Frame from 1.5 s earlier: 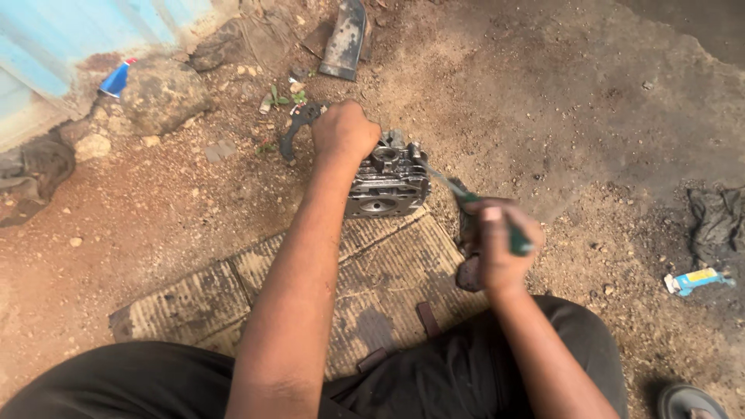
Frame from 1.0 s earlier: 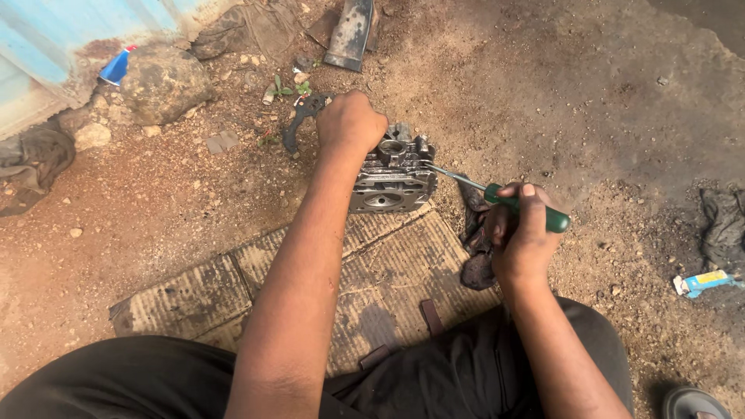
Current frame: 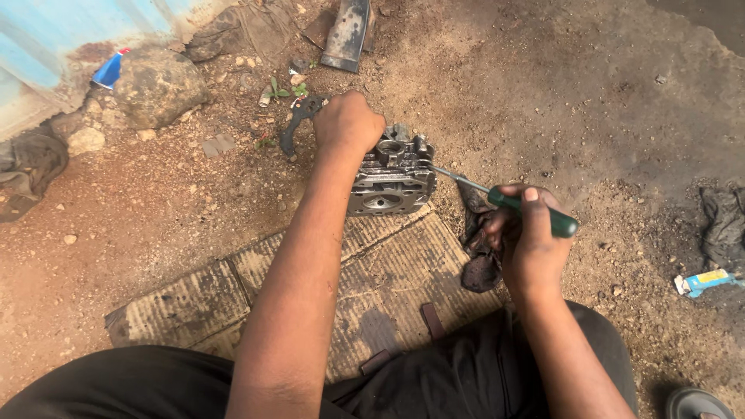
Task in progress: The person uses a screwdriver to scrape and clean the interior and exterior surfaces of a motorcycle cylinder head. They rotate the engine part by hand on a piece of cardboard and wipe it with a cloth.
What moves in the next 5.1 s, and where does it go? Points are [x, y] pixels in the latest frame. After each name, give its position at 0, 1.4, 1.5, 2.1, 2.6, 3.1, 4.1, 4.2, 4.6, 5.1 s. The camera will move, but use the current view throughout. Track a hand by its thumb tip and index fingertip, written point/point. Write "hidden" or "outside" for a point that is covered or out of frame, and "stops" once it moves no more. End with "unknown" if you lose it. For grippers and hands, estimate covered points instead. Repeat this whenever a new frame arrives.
green-handled screwdriver: [501, 198] [485, 204] [489, 209] [500, 179] [488, 179] [499, 188] [486, 201] [486, 200] [449, 217] [474, 200]
right hand: [528, 194]/[503, 195] [495, 215]/[482, 210] [506, 215]/[489, 212] [534, 166]/[514, 179] [518, 174]/[503, 182] [533, 180]/[510, 185] [506, 205]/[487, 197] [509, 203]/[490, 195] [445, 230]/[440, 219] [488, 207]/[474, 199]

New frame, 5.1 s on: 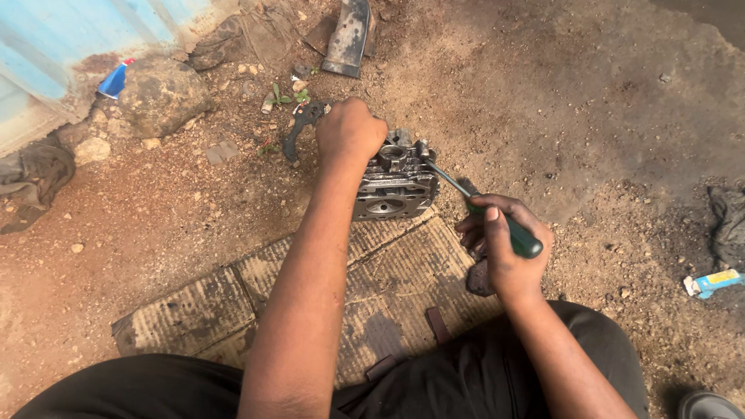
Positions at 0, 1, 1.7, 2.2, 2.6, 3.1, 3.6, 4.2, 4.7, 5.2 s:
green-handled screwdriver: [477, 205] [481, 203] [456, 214] [453, 215] [451, 218] [465, 225] [474, 208] [476, 207] [462, 220] [467, 217]
right hand: [491, 211]/[477, 203] [495, 210]/[478, 203] [450, 227]/[445, 213] [446, 228]/[443, 216] [441, 230]/[437, 220] [464, 238]/[455, 229] [483, 219]/[471, 216] [480, 217]/[469, 213] [455, 233]/[450, 225] [471, 235]/[460, 224]

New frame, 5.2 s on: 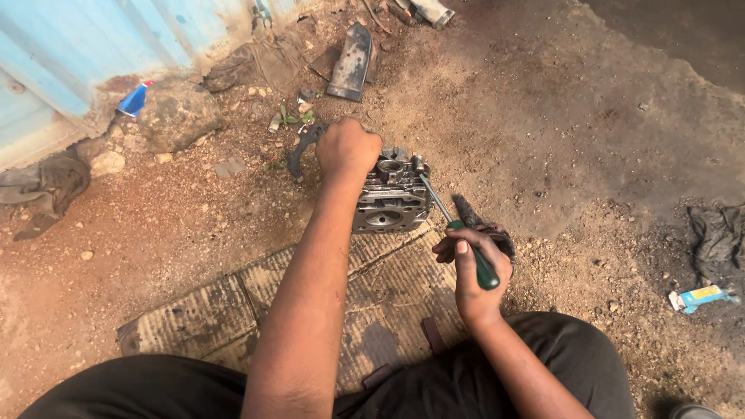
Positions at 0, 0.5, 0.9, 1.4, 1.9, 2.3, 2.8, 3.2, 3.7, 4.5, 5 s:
green-handled screwdriver: [458, 228] [464, 222] [462, 222] [454, 227] [452, 224] [456, 228] [463, 227] [465, 220] [467, 213] [480, 235] [408, 290]
right hand: [460, 244]/[451, 234] [469, 235]/[457, 231] [469, 229]/[458, 228] [450, 242]/[444, 238] [451, 232]/[443, 231] [452, 243]/[448, 238] [468, 241]/[460, 236] [473, 229]/[463, 228] [475, 224]/[464, 223] [460, 251]/[461, 244] [407, 322]/[401, 310]

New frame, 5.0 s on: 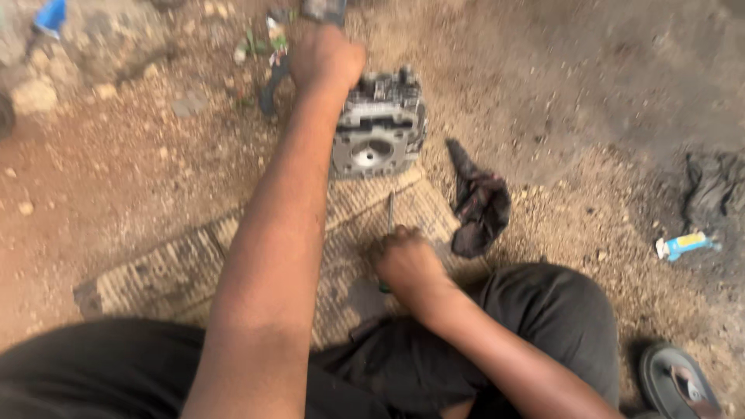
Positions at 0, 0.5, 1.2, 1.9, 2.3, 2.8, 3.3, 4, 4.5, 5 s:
green-handled screwdriver: [390, 233] [380, 256] [435, 208] [551, 147] [373, 220] [409, 162] [415, 167] [429, 145] [433, 149] [477, 162]
metal motorcycle cylinder head: [375, 128] [367, 124] [367, 128] [372, 125] [368, 125] [371, 126] [372, 128] [363, 125] [375, 121] [423, 104]
dark oily reddish rag: [482, 204] [482, 204] [467, 174] [498, 182] stops
left hand: [352, 49]/[337, 42] [341, 53]/[326, 48] [346, 52]/[329, 45] [346, 52]/[331, 45] [341, 48]/[328, 43] [349, 48]/[335, 46] [349, 55]/[335, 52] [324, 36]/[333, 49] [348, 72]/[330, 73] [385, 61]/[384, 59]
right hand: [389, 264]/[383, 253] [379, 276]/[368, 265] [434, 219]/[435, 204] [571, 141]/[560, 151] [373, 238]/[368, 226] [405, 186]/[404, 172] [411, 190]/[412, 173] [431, 167]/[430, 160] [433, 171]/[430, 161] [475, 191]/[475, 180]

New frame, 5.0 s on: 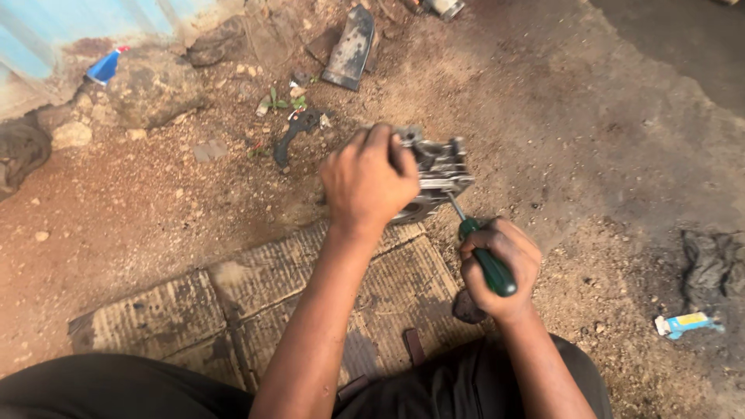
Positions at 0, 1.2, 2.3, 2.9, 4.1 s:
green-handled screwdriver: [471, 230] [412, 269] [450, 265] [439, 291] [434, 268]
metal motorcycle cylinder head: [424, 177] [365, 228] [351, 227] stops
left hand: [392, 140]/[390, 137] [329, 214]/[336, 186] [407, 301]/[424, 254] [422, 284]/[425, 252] [418, 275]/[420, 243]
right hand: [470, 257]/[470, 247] [397, 272]/[402, 260] [443, 278]/[453, 256] [435, 292]/[443, 274] [433, 280]/[464, 206]

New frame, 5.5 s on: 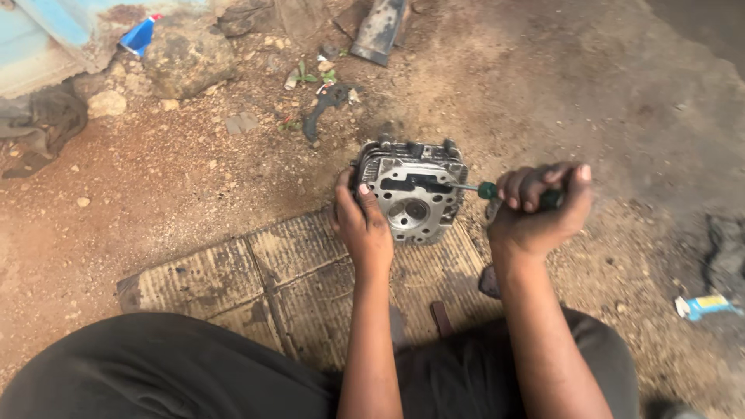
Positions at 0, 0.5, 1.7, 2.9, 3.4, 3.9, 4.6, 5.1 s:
green-handled screwdriver: [490, 191] [453, 187] [482, 193] [468, 198] [471, 208] [475, 212] [464, 196] [465, 200]
right hand: [598, 166]/[554, 183] [523, 173]/[496, 193] [557, 157]/[529, 179] [530, 176]/[505, 197] [524, 170]/[502, 189] [536, 175]/[508, 199] [525, 182]/[502, 200] [518, 177]/[496, 203]

